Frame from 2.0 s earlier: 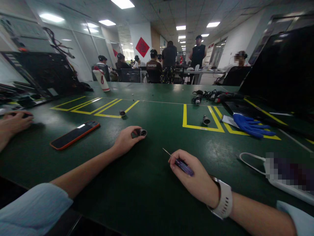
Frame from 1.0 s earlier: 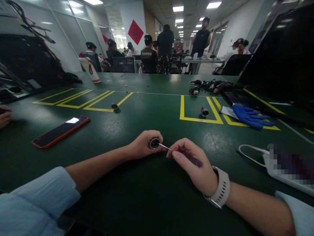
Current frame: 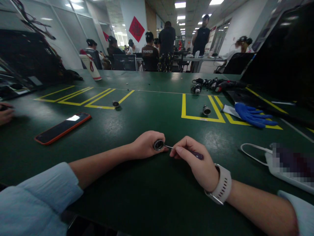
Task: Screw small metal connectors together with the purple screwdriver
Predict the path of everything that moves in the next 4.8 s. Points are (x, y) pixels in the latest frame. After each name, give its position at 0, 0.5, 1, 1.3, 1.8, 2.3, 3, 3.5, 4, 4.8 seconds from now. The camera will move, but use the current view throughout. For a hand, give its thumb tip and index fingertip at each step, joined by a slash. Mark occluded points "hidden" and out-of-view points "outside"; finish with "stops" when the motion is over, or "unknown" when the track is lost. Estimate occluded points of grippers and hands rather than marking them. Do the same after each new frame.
purple screwdriver: (185, 152) (180, 146) (180, 146) (183, 148) (181, 146) (181, 147) (182, 148) (183, 151) (180, 145) (183, 155)
right hand: (176, 148)/(175, 154) (178, 142)/(176, 147) (177, 143)/(177, 148) (178, 143)/(176, 149) (178, 142)/(177, 147) (176, 143)/(175, 150) (176, 145)/(175, 151) (174, 148)/(170, 151) (176, 142)/(176, 148) (173, 150)/(171, 155)

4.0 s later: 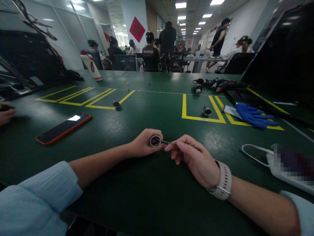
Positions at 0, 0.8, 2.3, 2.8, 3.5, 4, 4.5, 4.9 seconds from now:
purple screwdriver: (181, 146) (184, 156) (181, 149) (188, 152) (174, 148) (165, 142) (196, 105) (200, 105)
round metal connector: (155, 141) (158, 141) (156, 147) (155, 143) (163, 145) (158, 138) (177, 122) (188, 114)
left hand: (166, 147)/(160, 146) (167, 147)/(163, 144) (166, 151)/(161, 151) (167, 150)/(161, 147) (167, 153)/(171, 143) (162, 143)/(169, 128) (131, 107)/(124, 94) (125, 105)/(116, 95)
right hand: (177, 142)/(176, 148) (174, 151)/(171, 156) (178, 145)/(178, 151) (180, 149)/(177, 154) (167, 153)/(164, 148) (162, 145)/(157, 145) (193, 106)/(190, 104) (199, 109)/(197, 106)

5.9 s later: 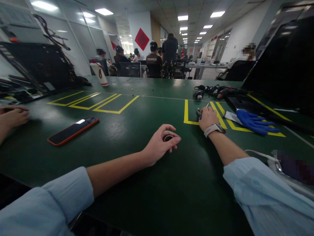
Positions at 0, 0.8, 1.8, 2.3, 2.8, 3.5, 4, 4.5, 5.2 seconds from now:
purple screwdriver: (203, 112) (193, 132) (190, 151) (191, 152) (192, 155) (191, 153) (193, 154) (189, 164) (190, 164)
round metal connector: (169, 138) (168, 139) (168, 148) (167, 147) (166, 146) (166, 143) stops
left hand: (181, 140)/(176, 134) (177, 149)/(171, 138) (176, 156)/(170, 153) (176, 154)/(170, 152) (175, 153)/(169, 151) (174, 149)/(167, 149) stops
right hand: (201, 117)/(199, 113) (195, 113)/(195, 133) (186, 139)/(186, 151) (186, 141)/(187, 154) (185, 146)/(183, 158) (185, 145)/(181, 154) (186, 145)/(183, 157) (178, 160)/(179, 171) (179, 159)/(180, 171)

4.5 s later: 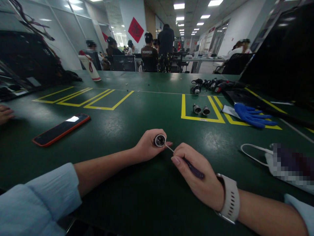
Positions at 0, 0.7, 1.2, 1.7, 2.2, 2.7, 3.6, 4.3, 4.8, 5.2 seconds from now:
purple screwdriver: (186, 163) (187, 163) (189, 164) (189, 164) (196, 162) (178, 153) (219, 107) (195, 121) (167, 195) (175, 195)
round metal connector: (160, 140) (159, 140) (161, 144) (160, 142) (159, 141) (168, 152) (213, 110) (214, 114) stops
left hand: (172, 144)/(162, 145) (172, 145)/(163, 145) (171, 145)/(163, 147) (173, 147)/(164, 148) (173, 147)/(164, 146) (169, 159)/(180, 139) (169, 148)/(175, 135) (172, 154)/(176, 149) unknown
right hand: (175, 158)/(175, 170) (176, 158)/(177, 170) (176, 158)/(177, 171) (178, 160)/(178, 172) (179, 162)/(185, 165) (172, 159)/(169, 156) (212, 111)/(216, 104) (189, 123)/(189, 120) (157, 209)/(154, 194) (168, 213)/(165, 206)

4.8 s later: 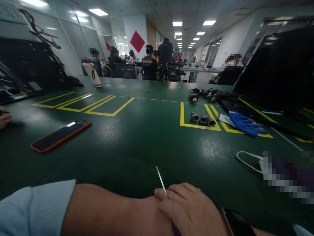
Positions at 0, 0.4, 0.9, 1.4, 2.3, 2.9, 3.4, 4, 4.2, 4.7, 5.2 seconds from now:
purple screwdriver: (168, 202) (176, 202) (176, 199) (174, 196) (167, 215) (167, 214) (204, 162) (200, 167) (200, 164) (196, 183) (191, 186)
round metal connector: (195, 117) (195, 117) (195, 117) (196, 117) (177, 157) (177, 150) (170, 147) (170, 150) (170, 149) (168, 152) (167, 154)
right hand: (159, 216)/(156, 201) (169, 221)/(167, 215) (170, 192)/(168, 195) (164, 192)/(167, 198) outside outside (193, 157)/(192, 164) (191, 164)/(192, 172) (192, 164)/(193, 172) (187, 177)/(182, 180) (181, 182)/(177, 184)

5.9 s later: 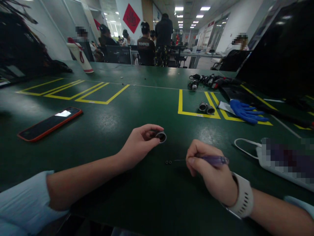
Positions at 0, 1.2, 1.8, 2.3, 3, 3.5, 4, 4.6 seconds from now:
purple screwdriver: (202, 160) (199, 150) (189, 164) (185, 170) (193, 161) (199, 161) (190, 164) (187, 169)
round metal connector: (160, 136) (162, 139) (162, 139) (161, 141) (162, 140) (162, 138) (163, 141) (162, 143)
tiny metal ring: (170, 162) (168, 155) hidden hidden hidden hidden hidden hidden
tiny metal ring: (167, 162) (167, 162) (167, 162) (167, 162) (167, 162) (163, 149) hidden hidden
left hand: (164, 141)/(165, 131) (165, 142)/(166, 131) (166, 143)/(166, 133) (164, 144)/(165, 136) (166, 143)/(166, 133) (166, 142)/(166, 131) (167, 144)/(168, 134) (163, 142)/(169, 139)
right hand: (190, 159)/(192, 169) (190, 147)/(191, 153) (177, 158)/(172, 160) (176, 166)/(170, 168) (184, 160)/(186, 170) (185, 157)/(186, 165) (179, 159)/(175, 161) (177, 164)/(172, 166)

